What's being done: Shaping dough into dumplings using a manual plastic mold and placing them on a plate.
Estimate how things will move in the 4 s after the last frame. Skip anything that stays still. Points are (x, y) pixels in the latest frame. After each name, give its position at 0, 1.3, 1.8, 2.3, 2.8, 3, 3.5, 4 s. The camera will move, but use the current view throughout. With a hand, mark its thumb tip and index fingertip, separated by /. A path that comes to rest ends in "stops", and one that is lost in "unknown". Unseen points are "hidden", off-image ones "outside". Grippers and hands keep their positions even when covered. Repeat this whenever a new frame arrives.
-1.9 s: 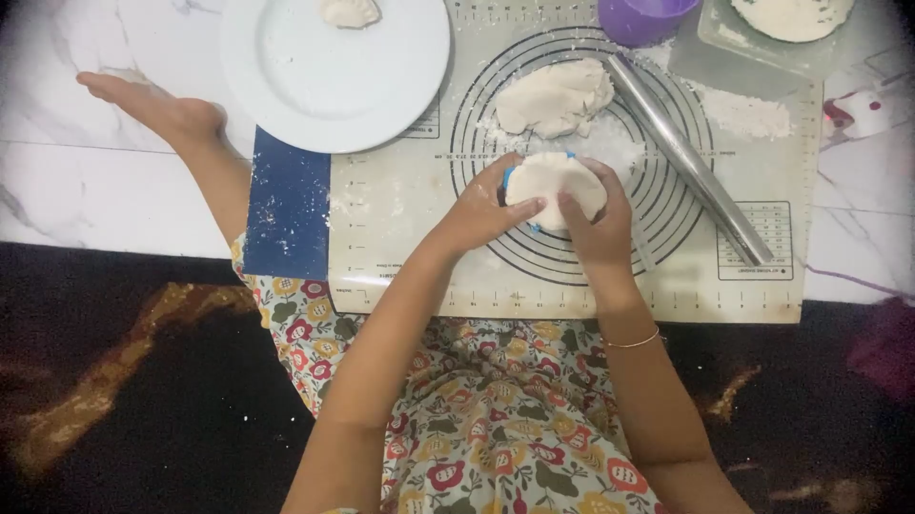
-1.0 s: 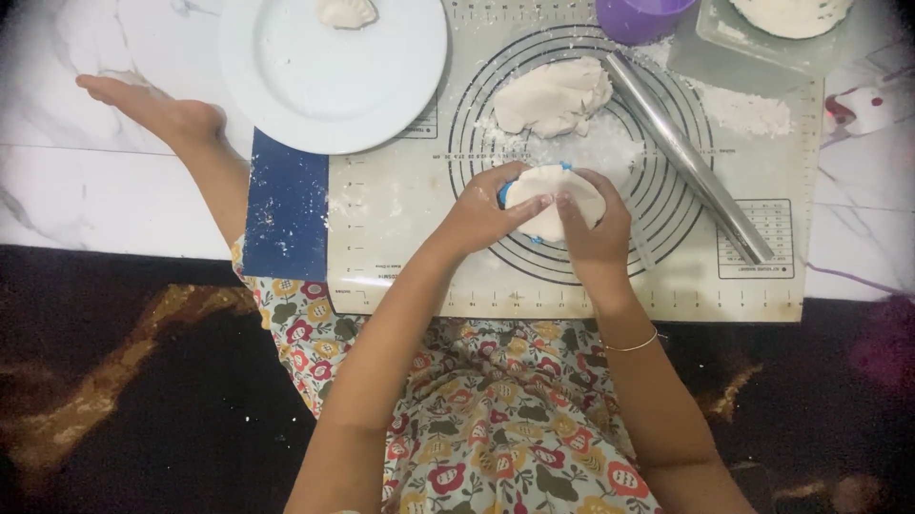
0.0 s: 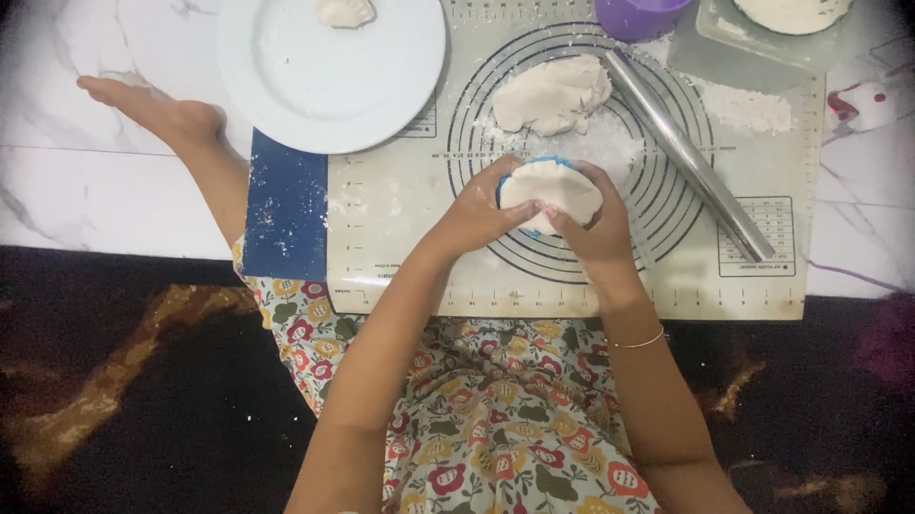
blue plastic dumpling mold: (546, 196) (548, 196) (550, 199) (548, 203) (551, 193) (557, 186) (577, 200) (562, 220)
white dough dumpling: (550, 196) (551, 193) (553, 199) (551, 203) (556, 192) (565, 181) (589, 188) (569, 213)
left hand: (544, 204)/(532, 183) (550, 205)/(533, 180) (549, 193)/(535, 182) (550, 194)/(536, 188) (533, 180)/(532, 180) (503, 195)/(534, 161) (533, 223)/(546, 167) (534, 272)/(556, 150)
right hand: (541, 208)/(563, 164) (545, 202)/(575, 159) (559, 194)/(577, 164) (564, 197)/(571, 168) (567, 192)/(585, 161) (587, 189)/(609, 154) (536, 241)/(625, 139) (550, 268)/(589, 160)

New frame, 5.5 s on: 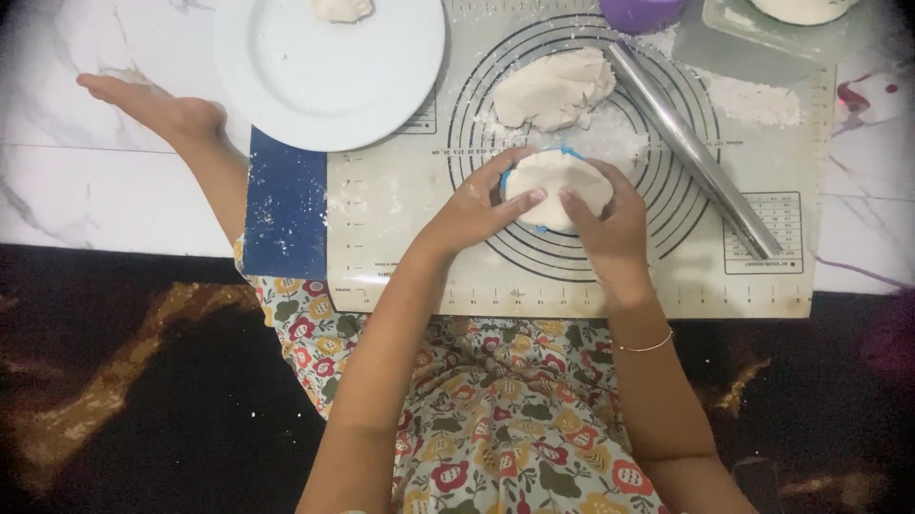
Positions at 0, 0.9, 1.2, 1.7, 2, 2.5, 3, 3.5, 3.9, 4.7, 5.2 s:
blue plastic dumpling mold: (552, 190) (546, 195) (545, 191) (546, 194) (545, 194) (544, 187) (542, 183) (540, 183) (547, 185) (543, 198) (543, 212)
white dough dumpling: (558, 188) (549, 195) (548, 191) (549, 194) (549, 194) (549, 184) (543, 180) (540, 178) (544, 174) (554, 189) (559, 206)
left hand: (545, 194)/(539, 155) (546, 184)/(542, 172) (545, 182)/(539, 171) (543, 189)/(538, 172) (544, 184)/(538, 173) (538, 183)/(527, 166) (541, 181)/(514, 158) (528, 178)/(501, 159) (542, 178)/(520, 158) (534, 238)/(539, 137) (536, 257)/(552, 158)
right hand: (560, 190)/(578, 162) (554, 187)/(572, 163) (560, 185)/(568, 159) (563, 183)/(569, 160) (566, 182)/(572, 159) (549, 187)/(579, 152) (549, 184)/(591, 148) (547, 184)/(587, 145) (508, 214)/(596, 125) (525, 231)/(580, 136) (534, 255)/(569, 150)

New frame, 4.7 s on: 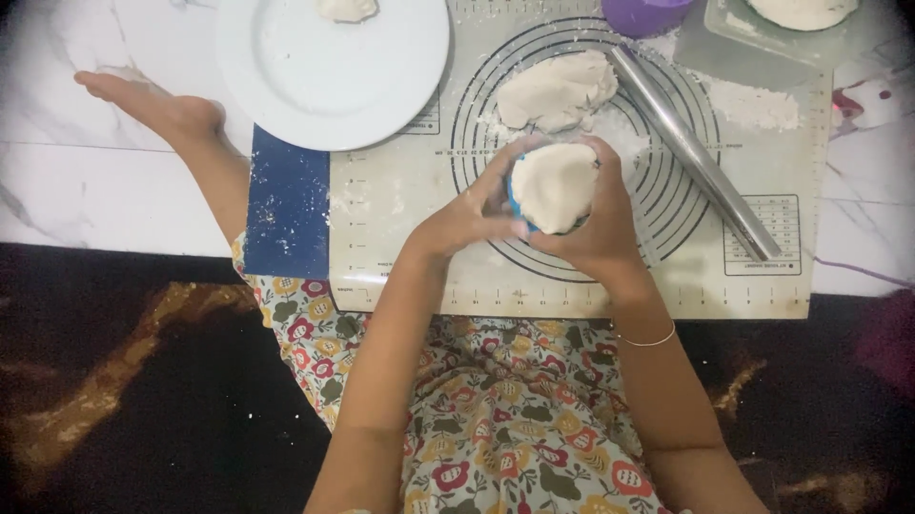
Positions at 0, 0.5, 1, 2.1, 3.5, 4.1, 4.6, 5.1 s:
blue plastic dumpling mold: (543, 196) (544, 210) (543, 209) (539, 210) (535, 208) (538, 203) (537, 201) (583, 177)
white dough dumpling: (555, 187) (560, 204) (555, 206) (547, 210) (540, 208) (542, 203) (543, 201) (566, 177)
left hand: (535, 236)/(540, 135) (537, 255)/(552, 156) (535, 254)/(551, 159) (537, 257)/(549, 167) (536, 252)/(544, 173) (547, 246)/(549, 175) (548, 240)/(549, 176) (505, 152)/(535, 126)
right hand: (525, 229)/(581, 134) (535, 253)/(569, 148) (538, 248)/(569, 155) (536, 244)/(563, 172) (537, 240)/(563, 183) (539, 237)/(562, 186) (540, 235)/(563, 183) (617, 180)/(590, 157)

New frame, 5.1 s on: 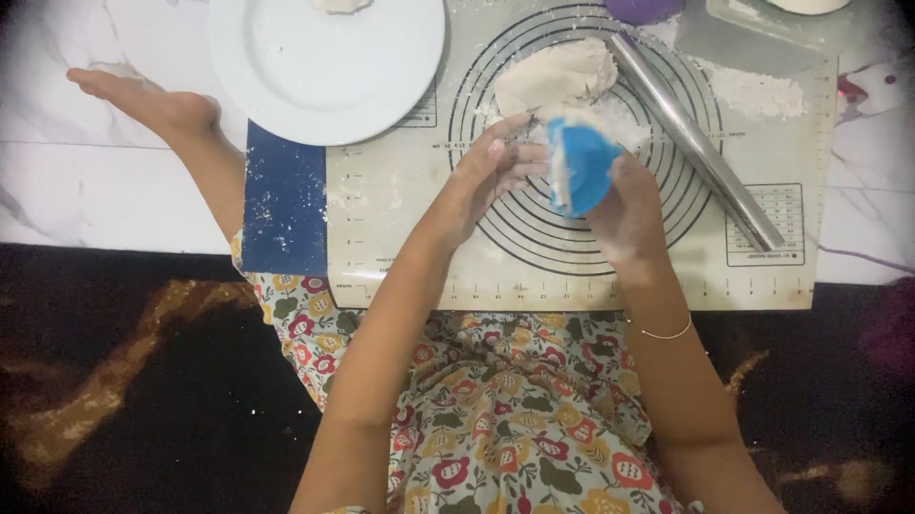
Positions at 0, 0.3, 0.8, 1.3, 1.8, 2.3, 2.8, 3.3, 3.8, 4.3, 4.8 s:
blue plastic dumpling mold: (582, 167) (602, 163) (594, 153) (542, 172) (491, 147) (487, 161) (492, 161) (525, 175) (496, 149) (493, 147) (538, 132)
white dough dumpling: (565, 167) (590, 164) (578, 155) (552, 154) (504, 131) (494, 140) (501, 139) (535, 162) (498, 137) (499, 142) (538, 137)
curved strip of excess dough: hidden hidden hidden hidden hidden hidden hidden (544, 160) (544, 181) (515, 199) (515, 199)
left hand: (501, 142)/(533, 115) (500, 139)/(529, 119) (530, 168)/(540, 130) (549, 185)/(547, 148) (496, 149)/(501, 127) (499, 178)/(496, 123) (499, 159)/(499, 150) (537, 187)/(533, 160) (503, 152)/(492, 143) (484, 147)/(486, 138) (526, 170)/(513, 125)
right hand: (617, 169)/(590, 147) (647, 148)/(613, 145) (629, 161)/(603, 144) (544, 204)/(585, 134) (505, 212)/(547, 147) (487, 200)/(527, 154) (498, 201)/(534, 148) (508, 165)/(537, 130) (574, 140)/(553, 138) (563, 136)/(563, 97) (558, 150)/(569, 144)

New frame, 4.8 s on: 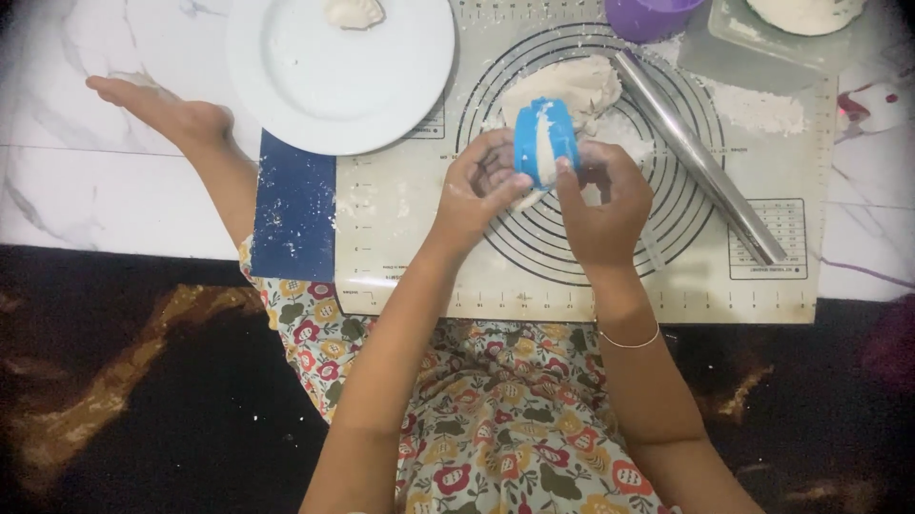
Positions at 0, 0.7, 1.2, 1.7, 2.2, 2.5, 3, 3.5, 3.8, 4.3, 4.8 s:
blue plastic dumpling mold: (545, 143) (548, 149) (543, 158) (530, 158) (530, 157) (531, 157) (532, 157) (533, 156) (529, 149) (465, 180) (465, 169)
white dough dumpling: (545, 147) (559, 150) (568, 154) (550, 157) (558, 146) (561, 148) (563, 152) (562, 151) (555, 143) (563, 164) (587, 154)
left hand: (533, 178)/(520, 136) (518, 163)/(517, 144) (503, 164)/(511, 148) (502, 158)/(522, 139) (505, 156)/(520, 144) (512, 164)/(527, 151) (516, 163)/(531, 150) (510, 159)/(522, 147) (501, 150)/(515, 138) (458, 152)/(471, 154) (454, 144)/(444, 132)
right hand: (563, 159)/(574, 155) (592, 141)/(585, 140) (595, 141)/(573, 141) (573, 151)/(556, 145) (538, 157)/(577, 111) (532, 161)/(571, 121) (536, 163)/(580, 129) (536, 160)/(576, 127) (538, 157)/(571, 127) (546, 163)/(569, 140) (607, 135)/(588, 132)

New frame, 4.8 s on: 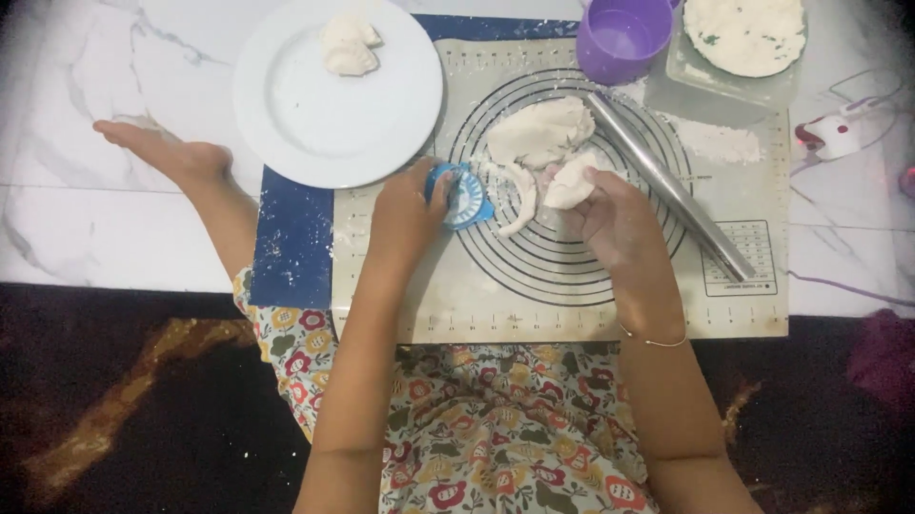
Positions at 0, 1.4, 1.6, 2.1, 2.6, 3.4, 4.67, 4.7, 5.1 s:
blue plastic dumpling mold: (459, 197) (466, 195) (466, 195) (466, 195) (466, 195) (466, 195) (466, 195) (466, 195) (487, 186)
white dough dumpling: (570, 183) (563, 159) (585, 173) (574, 174) (550, 152) (351, 89) (353, 79) stops
left hand: (448, 175)/(438, 164) (546, 182)/(544, 146) (569, 207)/(567, 154) (568, 217)/(565, 146) (549, 178)/(544, 126) (341, 119)/(338, 74) (469, 243)/(460, 162) (474, 243)/(458, 160) (480, 223)/(448, 168)
right hand: (587, 166)/(570, 163) (549, 181)/(564, 136) (588, 187)/(602, 148) (569, 195)/(587, 158) (572, 176)/(591, 126) (599, 156)/(589, 143) (504, 242)/(506, 196) (503, 241)/(505, 196) (498, 211)/(504, 158)

